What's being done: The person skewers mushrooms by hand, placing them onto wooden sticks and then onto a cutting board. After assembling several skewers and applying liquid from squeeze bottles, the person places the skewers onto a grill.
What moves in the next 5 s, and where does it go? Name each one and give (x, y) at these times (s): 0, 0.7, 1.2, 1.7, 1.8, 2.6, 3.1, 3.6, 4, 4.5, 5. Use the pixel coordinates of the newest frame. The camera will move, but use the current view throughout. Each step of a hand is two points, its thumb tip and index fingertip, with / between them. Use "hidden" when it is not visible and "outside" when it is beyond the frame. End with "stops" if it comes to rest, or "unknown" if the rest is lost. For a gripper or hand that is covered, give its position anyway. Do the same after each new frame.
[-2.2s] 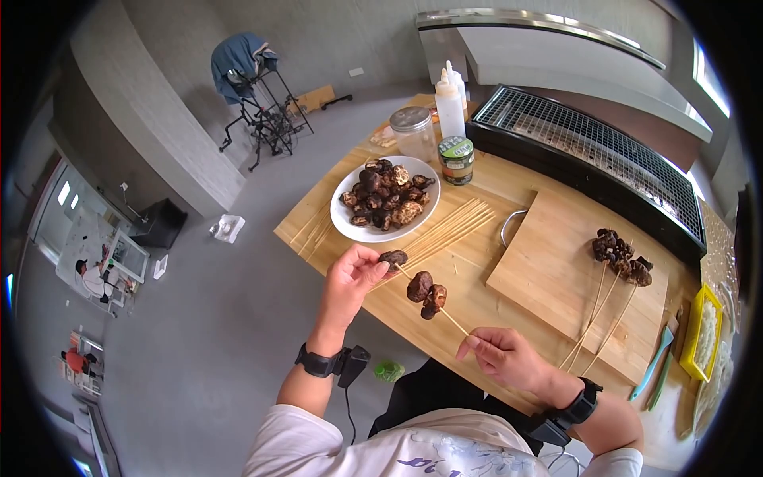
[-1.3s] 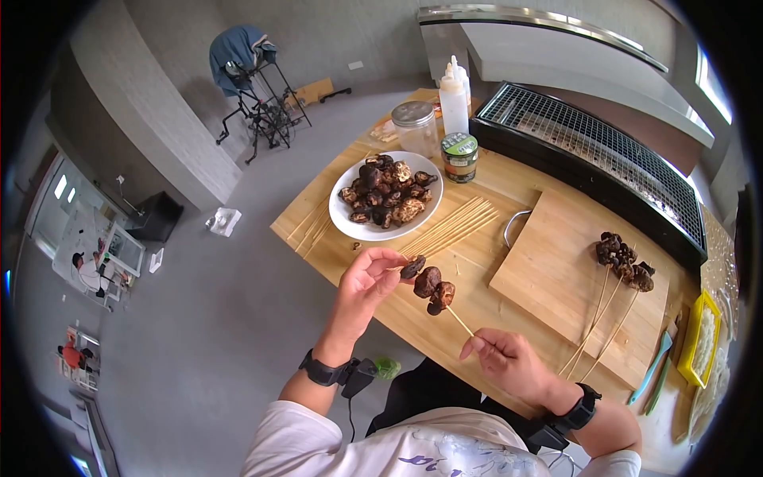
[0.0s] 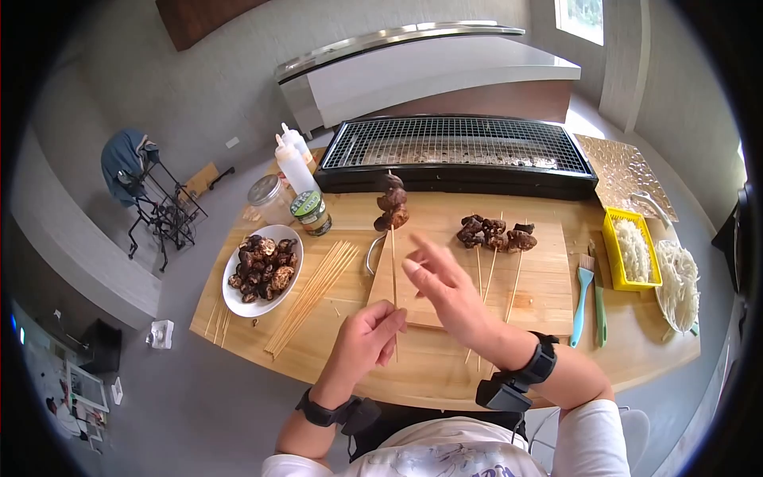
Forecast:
wooden skewer with mushrooms: (393, 262) (431, 280) stops
small dark mushroom: (392, 182) (433, 215) (421, 216) stops
wooden skewer: hidden hidden hidden (317, 306) (312, 303) (373, 326) (354, 349) (349, 348) (355, 351) (356, 355) (358, 357)
pale patterned mushroom: (281, 277) (281, 277) (281, 277) (281, 277) (281, 277) (281, 277) (284, 274) (280, 291) (283, 301) (285, 304) (289, 311)
left hand: (401, 310)/(401, 331) (430, 318)/(420, 335) (294, 334)/(283, 330) (279, 337)/(279, 337) (278, 336)/(277, 337) (346, 368)/(338, 362) (287, 284)/(278, 267) (281, 300)/(270, 285) (287, 312)/(275, 296) (286, 318)/(276, 299) (290, 325)/(278, 307)
right hand: (407, 265)/(405, 238) (361, 405)/(347, 405) (370, 397)/(349, 395) (371, 390)/(351, 390) (367, 386)/(351, 388) (362, 343)/(348, 351) (364, 353)/(359, 375) (359, 354)/(355, 375) (362, 356)/(358, 375) (361, 361)/(359, 376) (366, 369)/(363, 377)

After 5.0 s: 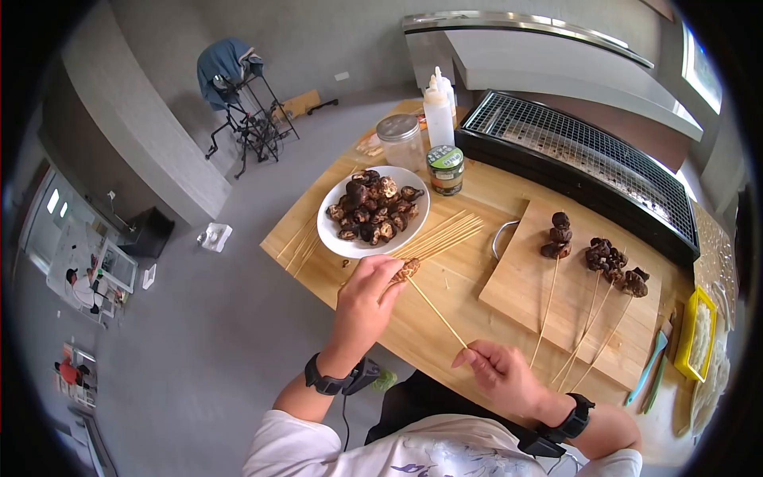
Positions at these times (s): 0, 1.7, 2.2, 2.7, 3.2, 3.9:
pale patterned mushroom: (407, 270) (386, 274) (388, 278) (390, 279) (393, 282) (446, 311)
left hand: (400, 285)/(399, 262) (375, 261)/(384, 267) (394, 276)/(385, 268) (393, 289)/(380, 273) (372, 275)/(392, 265) (432, 309)/(445, 291)

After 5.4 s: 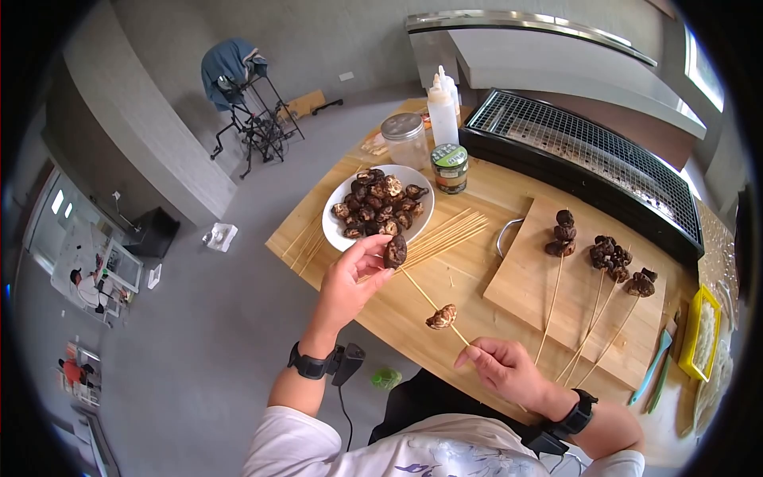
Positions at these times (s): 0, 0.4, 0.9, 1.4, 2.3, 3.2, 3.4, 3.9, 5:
dark brown mushroom: (396, 250) (396, 257) (395, 258) (397, 263) (397, 280) (400, 278) (400, 279) (405, 279) (383, 279)
left hand: (392, 272)/(390, 239) (392, 275)/(386, 246) (393, 278)/(385, 249) (390, 282)/(386, 261) (387, 280)/(397, 269) (390, 282)/(397, 269) (390, 282)/(397, 270) (394, 282)/(403, 270) (362, 272)/(387, 274)

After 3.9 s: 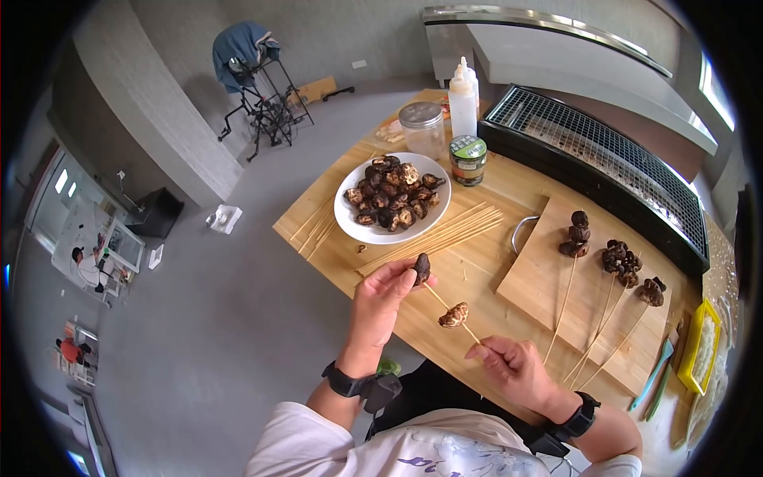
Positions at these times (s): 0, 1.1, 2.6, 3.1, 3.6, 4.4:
dark brown mushroom: (421, 270) (397, 269) (438, 293) (441, 295) (442, 294) (436, 301)
round dark mushroom: hidden hidden hidden hidden (368, 212) (402, 255)
left hand: (409, 272)/(419, 261) (376, 261)/(401, 263) (423, 289)/(431, 285) (419, 285)/(429, 277) (362, 215)/(363, 200) (389, 260)/(398, 243)

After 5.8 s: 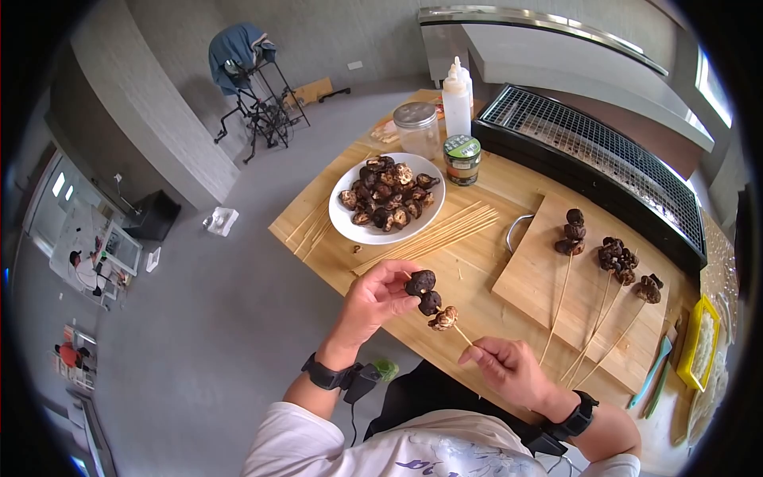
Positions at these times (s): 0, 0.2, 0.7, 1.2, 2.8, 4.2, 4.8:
round dark mushroom: (420, 283) (423, 280) (429, 274) (431, 272) (430, 273) (427, 276) (421, 280)
small brown mushroom: hidden hidden hidden hidden (388, 221) (399, 252) (406, 258)
left hand: (418, 300)/(418, 268) (419, 297)/(420, 266) (423, 290)/(422, 261) (423, 280)/(420, 254) (388, 215)/(386, 211) (390, 252)/(395, 238) (398, 263)/(404, 248)

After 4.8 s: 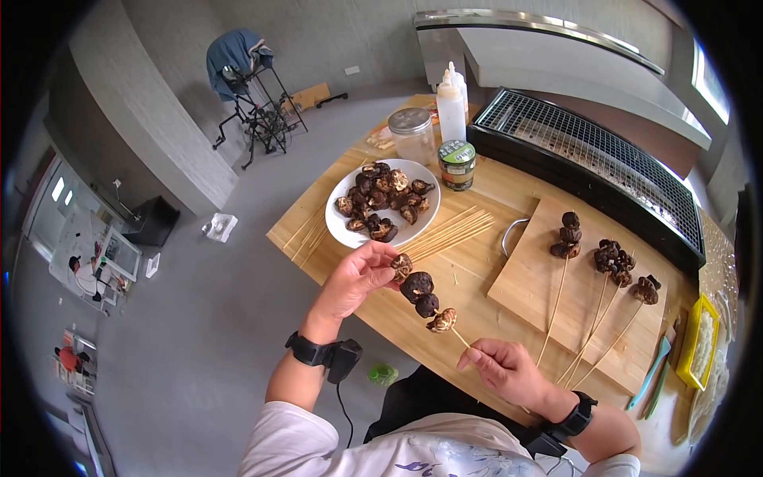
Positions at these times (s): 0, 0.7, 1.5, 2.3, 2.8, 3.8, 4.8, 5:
wooden skewer with mushrooms: (560, 287) (560, 287) (560, 287) (560, 287) (560, 287) (560, 287) (571, 294) (579, 295)
wooden skewer: (461, 339) (461, 337) (459, 334) (484, 316) (619, 306) (645, 357) (621, 350) (625, 349)
pale patterned mushroom: (442, 321) (442, 321) (442, 319) (471, 290) (614, 276) (656, 329) stops
dark brown mushroom: (427, 305) (427, 305) (427, 303) (460, 265) (616, 247) (664, 314) stops
round dark mushroom: (416, 286) (415, 286) (418, 283) (452, 241) (613, 222) (669, 301) stops
small brown mushroom: (401, 265) (405, 267) (407, 264) (445, 211) (618, 196) (675, 293) (678, 303) (675, 300)
left hand: (392, 270)/(399, 255) (400, 280)/(402, 259) (401, 277)/(401, 256) (411, 300)/(418, 296) (464, 342)/(462, 341) (538, 371)/(530, 368) (567, 364)/(555, 368) (584, 367)/(576, 370)
right hand: (471, 355)/(461, 368) (471, 356)/(460, 368) (472, 356)/(460, 369) (495, 343)/(471, 352) (618, 331)/(597, 335) (634, 367)/(626, 374) (591, 366)/(569, 363) (601, 365)/(581, 359)

